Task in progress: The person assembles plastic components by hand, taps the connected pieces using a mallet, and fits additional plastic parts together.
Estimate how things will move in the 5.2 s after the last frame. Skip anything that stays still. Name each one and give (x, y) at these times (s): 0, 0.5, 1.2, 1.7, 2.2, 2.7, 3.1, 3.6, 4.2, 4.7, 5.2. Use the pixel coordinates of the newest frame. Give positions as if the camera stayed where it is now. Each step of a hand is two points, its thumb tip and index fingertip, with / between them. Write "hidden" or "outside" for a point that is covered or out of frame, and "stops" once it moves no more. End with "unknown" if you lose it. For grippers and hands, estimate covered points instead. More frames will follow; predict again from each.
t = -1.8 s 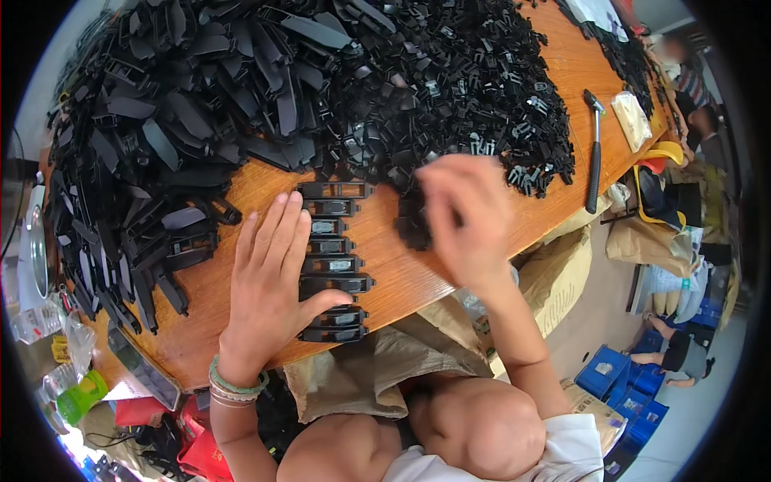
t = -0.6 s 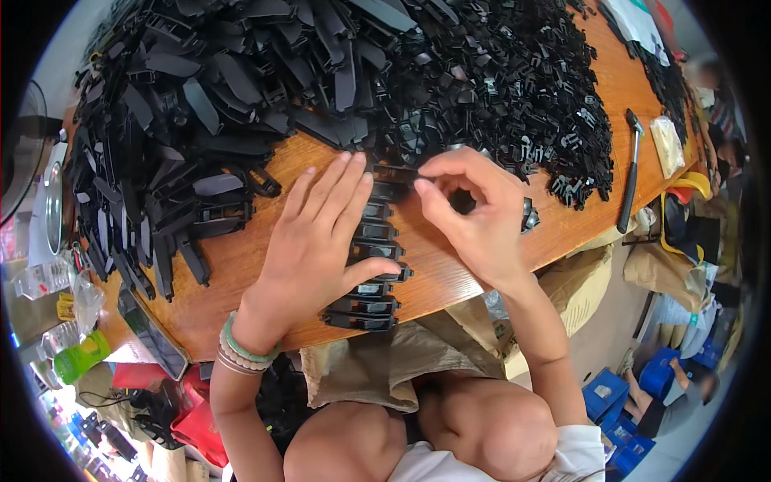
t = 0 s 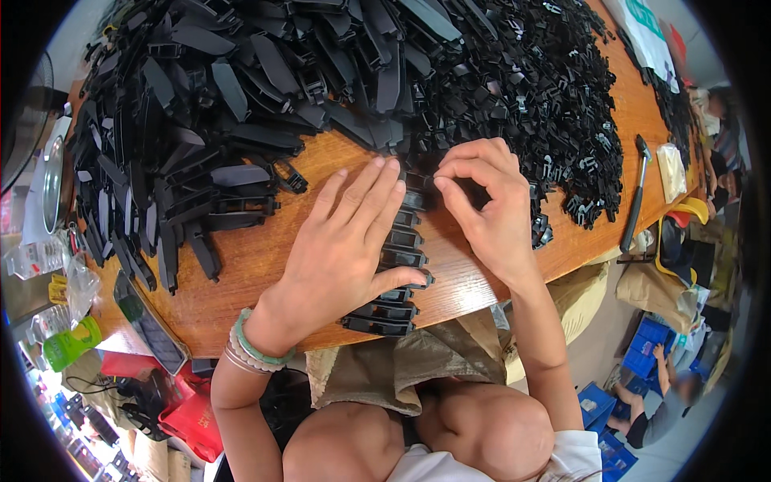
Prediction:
long black plastic housing: hidden hidden (413, 77) (417, 261) (405, 304) (395, 337) (409, 316) (402, 302) (434, 282) (405, 285) (422, 262)
left hand: (418, 281)/(400, 185) (421, 281)/(401, 186) (392, 325)/(365, 275) (395, 299)/(377, 255) (375, 340)/(355, 330) (371, 333)/(366, 329) (366, 338)/(364, 329) (375, 331)/(361, 337) (380, 326)/(384, 301) (380, 328)/(388, 299) (385, 317)/(384, 304)
right hand: (443, 183)/(447, 179) (438, 184)/(440, 174) (413, 89)/(428, 100) (419, 293)/(437, 240) (553, 293)/(484, 355) (497, 369)/(445, 380) (526, 337)/(467, 360) (520, 338)/(454, 354) (557, 301)/(482, 336) (524, 300)/(460, 329) (547, 274)/(472, 312)

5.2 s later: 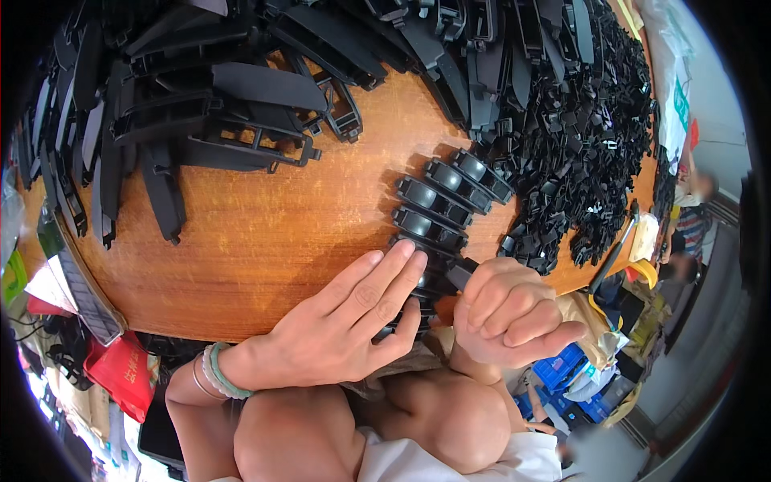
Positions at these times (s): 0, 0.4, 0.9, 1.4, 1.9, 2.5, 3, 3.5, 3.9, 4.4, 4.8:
black plastic buckle assembly: (483, 176) (483, 176) (483, 176) (483, 176) (483, 176) (458, 190) (428, 240) (435, 243) (435, 243) (439, 244) (430, 248)
black plastic buckle assembly: (459, 186) (459, 186) (459, 186) (459, 186) (459, 186) (443, 225) (418, 277) (419, 279) (420, 280) (431, 282) (431, 282)
black plastic buckle assembly: (435, 201) (435, 201) (435, 201) (435, 201) (435, 201) (429, 244) (403, 298) (400, 298) (413, 303) stops
black plastic buckle assembly: (430, 229) (430, 229) (430, 229) (428, 237) (409, 326) stops
long black plastic housing: (463, 275) (453, 276) (443, 252) (527, 319) (531, 346) (505, 348) (451, 343) (446, 320) (441, 300) (479, 280) (459, 273)
left hand: (394, 321)/(394, 305) (390, 318)/(394, 305) (392, 325)/(399, 308) (399, 355)/(423, 278) (394, 377)/(420, 343) (380, 238)/(442, 206) (361, 299)/(388, 264) (356, 312)/(370, 275) (349, 330)/(376, 281) (377, 313)/(378, 292) (377, 308)/(374, 301)
right hand: (595, 332)/(509, 344) (595, 345)/(508, 343) (585, 311)/(493, 317) (636, 353)/(567, 370) (623, 344)/(558, 373) (595, 341)/(525, 366) (584, 328)/(500, 365) (522, 373)/(456, 371) (592, 329)/(495, 353) (617, 304)/(526, 338) (607, 299)/(506, 330)

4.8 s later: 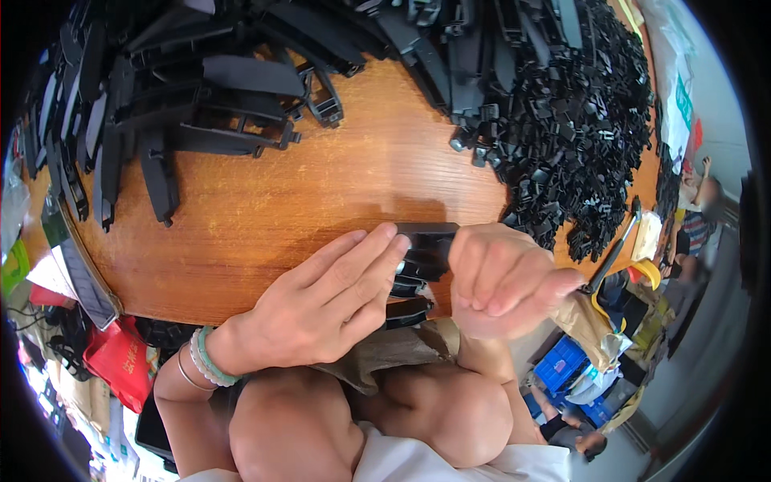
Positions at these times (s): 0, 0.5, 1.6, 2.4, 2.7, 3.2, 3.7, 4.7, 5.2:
black plastic buckle assembly: (424, 234) (425, 316) hidden hidden hidden hidden hidden hidden hidden
black plastic buckle assembly: (422, 265) (418, 343) hidden hidden hidden hidden hidden hidden hidden
black plastic buckle assembly: (407, 287) (407, 359) hidden hidden hidden hidden hidden hidden hidden
long black plastic housing: (443, 248) (524, 339) (494, 319) (506, 346) (496, 352) (467, 301) (478, 288) stops
long black plastic housing: hidden hidden hidden hidden hidden hidden (381, 284) (459, 366) (440, 359)
small black plastic clip: hidden hidden (526, 285) (472, 296) hidden hidden hidden hidden hidden
small black plastic clip: hidden hidden hidden hidden hidden hidden (537, 261) (463, 328) (437, 324)
left hand: (370, 291)/(366, 283) (384, 356)/(408, 326) (435, 291)/(447, 271) (445, 313)/(457, 282) (440, 318)/(451, 303) (237, 152)/(245, 128) (342, 288)/(349, 256) (443, 332)/(457, 270) (430, 316)/(443, 259)
right hand: (601, 281)/(497, 314) (629, 327)/(556, 366) (514, 285)/(531, 275) (459, 301)/(487, 303) (457, 314)/(476, 297) (445, 275)/(460, 252) (533, 271)/(545, 263) (450, 333)/(480, 332) (423, 346)/(447, 330)

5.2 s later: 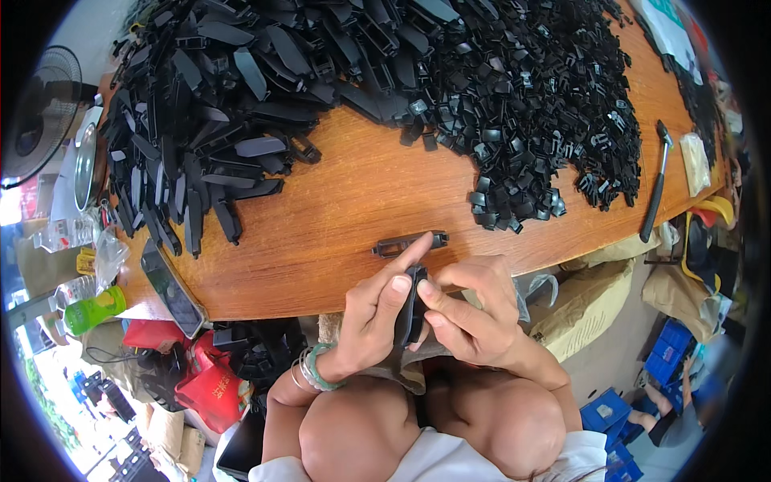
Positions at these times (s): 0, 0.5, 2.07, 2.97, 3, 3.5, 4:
long black plastic housing: (412, 307) (381, 350) (411, 242) stops
long black plastic housing: hidden hidden (423, 288) (431, 281) (431, 282) (416, 292) (413, 229)
small black plastic clip: hidden hidden (525, 242) (446, 265) (444, 265) hidden hidden
left hand: (406, 275)/(426, 234) (387, 283)/(410, 251) (418, 295)/(427, 259) (435, 298)/(433, 236) (434, 299)/(433, 237) (390, 200)/(395, 189) (338, 147)/(355, 127)
right hand: (424, 314)/(426, 287) (424, 334)/(417, 309) (523, 247)/(528, 234) (450, 292)/(452, 269) (449, 294)/(450, 270) (449, 303)/(455, 278) (499, 238)/(510, 221)

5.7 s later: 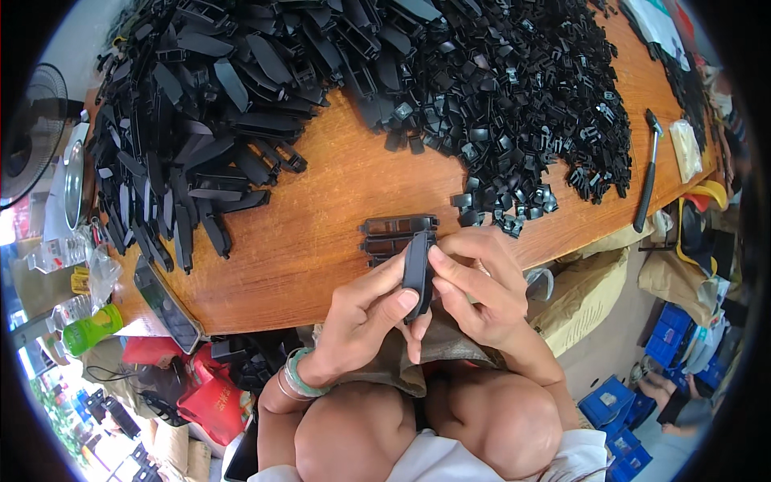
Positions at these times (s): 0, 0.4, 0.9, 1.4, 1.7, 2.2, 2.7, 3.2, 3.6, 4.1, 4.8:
long black plastic housing: (417, 275) (409, 320) (403, 254) stops
long black plastic housing: hidden hidden hidden (271, 163) (268, 177) (395, 262) (418, 270) (425, 276) (413, 284) (397, 269) (419, 264)
long black plastic housing: hidden hidden hidden (311, 184) (311, 184) (311, 184) (311, 184) (311, 184) (311, 184) (310, 175) (395, 276)
small black plastic clip: hidden hidden (471, 219) (467, 222) (464, 221) (473, 218) (447, 239) (441, 252) hidden hidden hidden
left hand: (408, 291)/(426, 244) (359, 266)/(371, 259) (262, 164)/(269, 143) (281, 171)/(267, 175) (279, 173)/(269, 175) (372, 272)/(377, 223) (404, 283)/(418, 235) (415, 293)/(430, 241) (395, 297)/(425, 262) (304, 191)/(296, 162) (380, 289)/(374, 226)
right hand: (433, 280)/(428, 251) (434, 321)/(433, 296) (461, 252)/(465, 238) (462, 236)/(467, 210) (461, 234)/(466, 212) (459, 232)/(473, 212) (445, 245)/(457, 232) (434, 268)/(442, 245) (438, 284)/(428, 260) (433, 277)/(433, 258) (438, 241)/(444, 222)

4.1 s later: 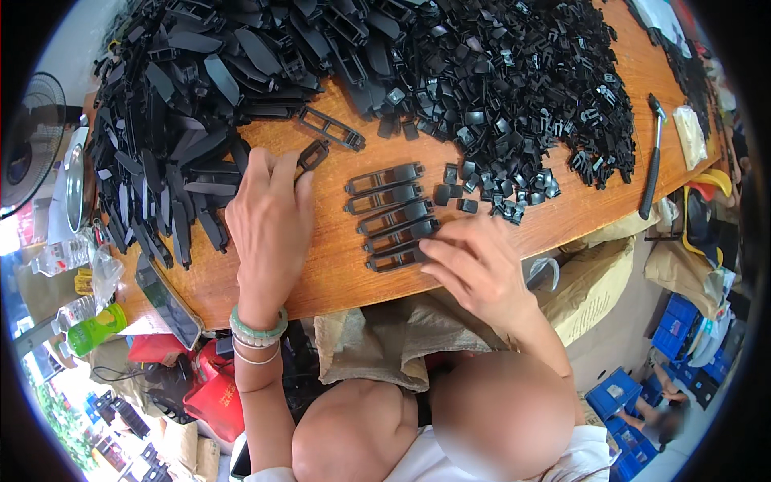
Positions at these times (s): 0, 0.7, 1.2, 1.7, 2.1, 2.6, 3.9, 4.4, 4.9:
long black plastic housing: (399, 257) (396, 233) stops
long black plastic housing: (307, 163) (394, 263) (407, 265) (409, 283) (415, 263) (411, 251) stops
long black plastic housing: (331, 128) (331, 128) (331, 128) (331, 128) (342, 128) (383, 244) (404, 268) (419, 284) (421, 263)
small black plastic clip: hidden (437, 218) (422, 235) hidden hidden hidden hidden hidden hidden
small black plastic clip: hidden hidden hidden hidden (454, 223) (454, 211) (418, 234) hidden hidden
left hand: (303, 180)/(294, 150) (379, 277)/(373, 212) (409, 286)/(401, 219) (395, 284)/(420, 244) (327, 147)/(341, 112) (379, 241)/(386, 214) (402, 275)/(409, 224) (412, 314)/(413, 285) (396, 281)/(404, 271)
right hand: (436, 265)/(435, 245) (439, 227)/(444, 207) (427, 256)/(429, 226) (438, 266)/(429, 231) (444, 278)/(450, 256) (455, 237)/(454, 212) (433, 272)/(421, 239) (445, 304)/(437, 276) (649, 145)/(664, 140)

